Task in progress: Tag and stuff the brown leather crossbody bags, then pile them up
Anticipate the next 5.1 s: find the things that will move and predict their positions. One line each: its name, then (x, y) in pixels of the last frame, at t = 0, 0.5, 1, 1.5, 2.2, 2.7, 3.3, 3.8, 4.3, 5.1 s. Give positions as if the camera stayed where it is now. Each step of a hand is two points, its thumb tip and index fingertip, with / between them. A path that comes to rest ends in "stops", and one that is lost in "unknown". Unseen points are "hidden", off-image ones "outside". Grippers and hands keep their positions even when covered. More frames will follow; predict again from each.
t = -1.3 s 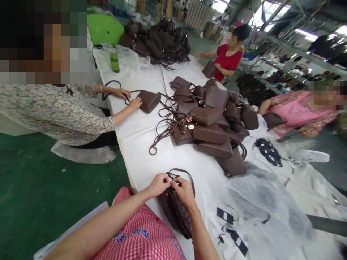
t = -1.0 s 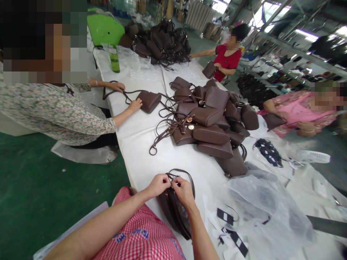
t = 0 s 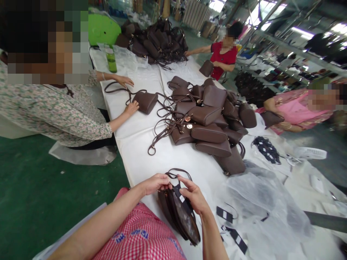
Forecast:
brown leather crossbody bag: (178, 214) (177, 211) (172, 207) (172, 200) (175, 209) (166, 196) (194, 220) (203, 222) (193, 201) (204, 213)
black hang tag with white label: (179, 194) (189, 179) (174, 179) hidden hidden hidden hidden (185, 180) (179, 180) (185, 181)
left hand: (171, 183)/(169, 187) (167, 182)/(168, 181) (165, 175)/(168, 172) (160, 170)/(161, 172) (155, 176)/(158, 171) (168, 179)/(164, 177) (201, 189)/(210, 179) (224, 210)/(223, 206) (193, 141)/(193, 138) (220, 165)/(214, 166)
right hand: (180, 190)/(177, 182) (183, 181)/(181, 180) (176, 170)/(176, 175) (165, 168)/(163, 172) (170, 182)/(171, 167) (165, 202)/(168, 183) (215, 190)/(210, 181) (277, 230)/(263, 220) outside (269, 230)/(254, 221)

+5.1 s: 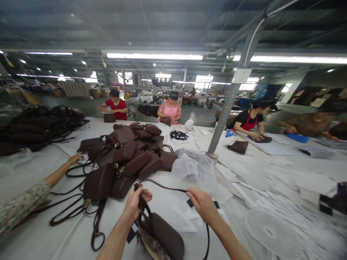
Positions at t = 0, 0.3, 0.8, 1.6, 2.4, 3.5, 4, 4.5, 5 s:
brown leather crossbody bag: (161, 237) (169, 234) (174, 235) (175, 230) (176, 245) (163, 253) (166, 254) (169, 254) (167, 251)
black hang tag with white label: (132, 232) hidden hidden (140, 231) (142, 244) (135, 245) stops
white paper strip: hidden hidden outside outside (221, 231) (175, 226) (182, 241) (179, 238) (179, 232)
left hand: (147, 186)/(145, 190) (155, 182)/(154, 192) (179, 195)/(176, 189) (163, 195)/(158, 198) (171, 211)/(165, 215) (167, 216)/(166, 215) (172, 225)/(175, 231) (175, 217)/(177, 218) (167, 206)/(167, 217)
right hand: (187, 193)/(184, 197) (172, 214)/(171, 218) (170, 197)/(169, 181) (196, 252)/(197, 242) (206, 225)/(207, 227) (171, 216)/(173, 225) (172, 223)/(168, 214) (173, 205)/(173, 208) (173, 219)/(173, 219)

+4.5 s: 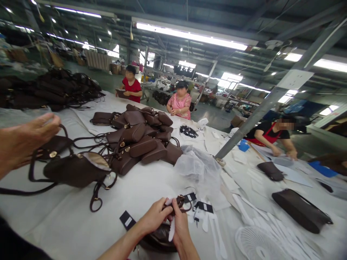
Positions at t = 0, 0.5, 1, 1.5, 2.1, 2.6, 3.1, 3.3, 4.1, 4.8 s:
brown leather crossbody bag: (159, 239) (157, 236) (160, 237) (159, 236) (163, 234) (165, 234) (165, 234) (165, 233) (166, 231) (166, 230)
white paper strip: (172, 228) (173, 224) (173, 226) (165, 215) (173, 210) (172, 214) (173, 210) (172, 211) (176, 211) (172, 208)
left hand: (172, 209)/(173, 210) (166, 196)/(164, 206) (169, 203)/(168, 208) (168, 204)/(165, 209) (169, 205)/(170, 215) (169, 208)/(176, 205) (168, 211)/(172, 213) (167, 209)/(170, 211) (169, 215)/(171, 211) (159, 230)/(164, 227)
right hand: (173, 197)/(170, 199) (170, 210)/(169, 209) (169, 208)/(169, 212) (168, 210)/(168, 212) (175, 204)/(174, 213) (172, 207)/(174, 221) (172, 208)/(175, 213) (173, 206)/(175, 203) (181, 189)/(179, 192) (170, 211)/(171, 211)

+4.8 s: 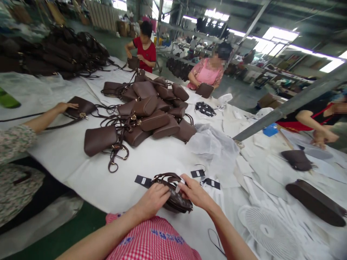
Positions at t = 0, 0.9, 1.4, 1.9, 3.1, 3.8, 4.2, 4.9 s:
brown leather crossbody bag: (173, 198) (171, 195) (173, 193) (173, 195) (180, 201) (180, 199) (178, 196) (176, 195)
white paper strip: (181, 181) (174, 191) hidden hidden hidden hidden hidden hidden
left hand: (167, 197)/(172, 195) (170, 197)/(173, 193) (170, 208)/(168, 211) (172, 203)/(170, 203) (175, 202)/(170, 205) (177, 206)/(183, 205) (190, 209)/(195, 209) (192, 211)/(190, 211)
right hand: (179, 183)/(179, 184) (174, 192)/(171, 192) (166, 198)/(165, 197) unknown

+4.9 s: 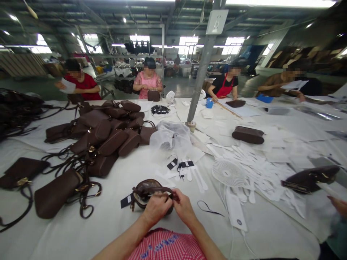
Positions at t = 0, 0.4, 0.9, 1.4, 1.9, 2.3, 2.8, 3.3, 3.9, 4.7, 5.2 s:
brown leather crossbody bag: (152, 196) (152, 195) (150, 196) (158, 201) (157, 199) (158, 198) (159, 199) (162, 197) stops
left hand: (169, 200)/(169, 201) (165, 198)/(166, 202) (162, 194)/(165, 196) (141, 191)/(140, 195) (141, 199)/(141, 198) (141, 200)/(141, 194) (145, 203)/(149, 202) (151, 203)/(153, 202) (151, 202)/(153, 206) (150, 207)/(150, 202) (150, 209)/(156, 205)
right hand: (173, 199)/(169, 194) (171, 200)/(168, 196) (164, 198)/(165, 196) (177, 200)/(176, 197) (165, 199)/(160, 191) (147, 199)/(146, 198) (162, 192)/(161, 194) (164, 195)/(161, 196) (161, 199)/(155, 195) (154, 200)/(155, 204) (156, 201)/(156, 204)

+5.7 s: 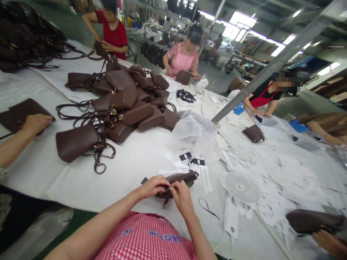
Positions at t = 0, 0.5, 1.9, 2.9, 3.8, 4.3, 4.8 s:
left hand: (165, 191)/(171, 189) (165, 189)/(170, 189) (169, 194)/(170, 195) (170, 191)/(172, 195) (175, 190)/(174, 192) (174, 193)/(182, 188) (174, 193)/(181, 189)
right hand: (172, 186)/(171, 189) (176, 188)/(172, 183) (182, 188)/(183, 182) (175, 193)/(174, 192) (179, 188)/(176, 189) (179, 192)/(174, 192) (182, 191)/(179, 190)

